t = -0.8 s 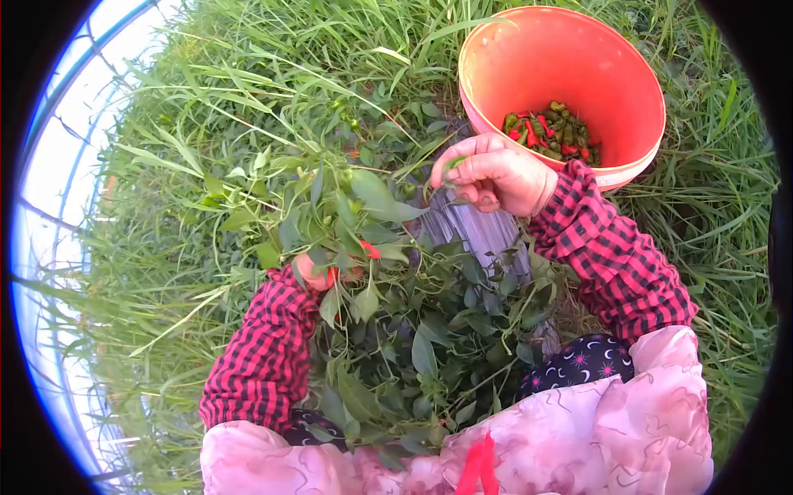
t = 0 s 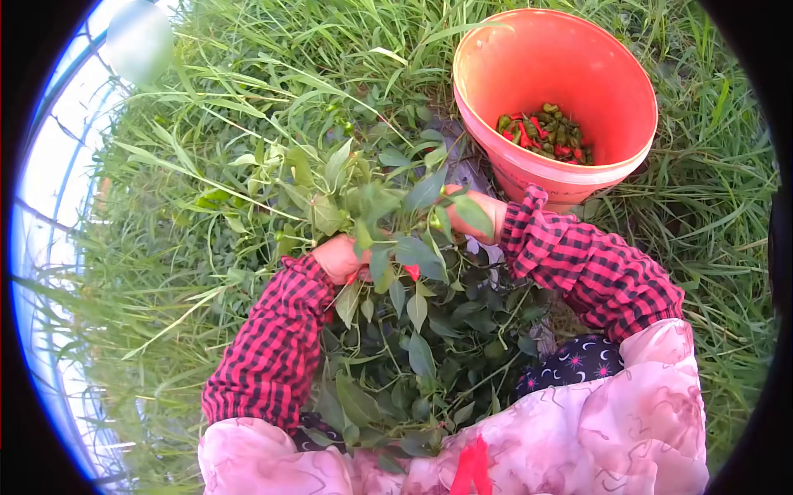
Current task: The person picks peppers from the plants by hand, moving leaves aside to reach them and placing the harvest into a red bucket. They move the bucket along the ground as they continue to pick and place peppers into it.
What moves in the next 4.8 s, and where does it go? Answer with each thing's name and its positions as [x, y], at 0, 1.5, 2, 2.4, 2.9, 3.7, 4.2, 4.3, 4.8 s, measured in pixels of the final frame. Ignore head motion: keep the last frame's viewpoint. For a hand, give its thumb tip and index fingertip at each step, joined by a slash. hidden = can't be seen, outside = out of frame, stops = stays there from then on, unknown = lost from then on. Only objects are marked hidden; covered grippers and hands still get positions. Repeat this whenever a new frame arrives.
leafy pepper plant branch: [369, 220] [377, 256] [322, 248] [305, 233] [344, 249] [348, 252] [374, 253] [376, 253] [362, 234]
left hand: [375, 252]/[384, 239] [406, 290]/[406, 285] [356, 286]/[370, 269] [311, 261]/[325, 262] [355, 296]/[367, 281] [387, 295]/[401, 295] [401, 318]/[401, 317] [401, 317]/[401, 316] [387, 284]/[399, 283]
right hand: [427, 216]/[424, 215] [434, 302]/[431, 282] [494, 215]/[487, 203] [441, 208]/[433, 188] [414, 245]/[411, 243] [434, 356]/[424, 371] [415, 198]/[414, 182] [405, 191]/[404, 175] [421, 172]/[416, 172]

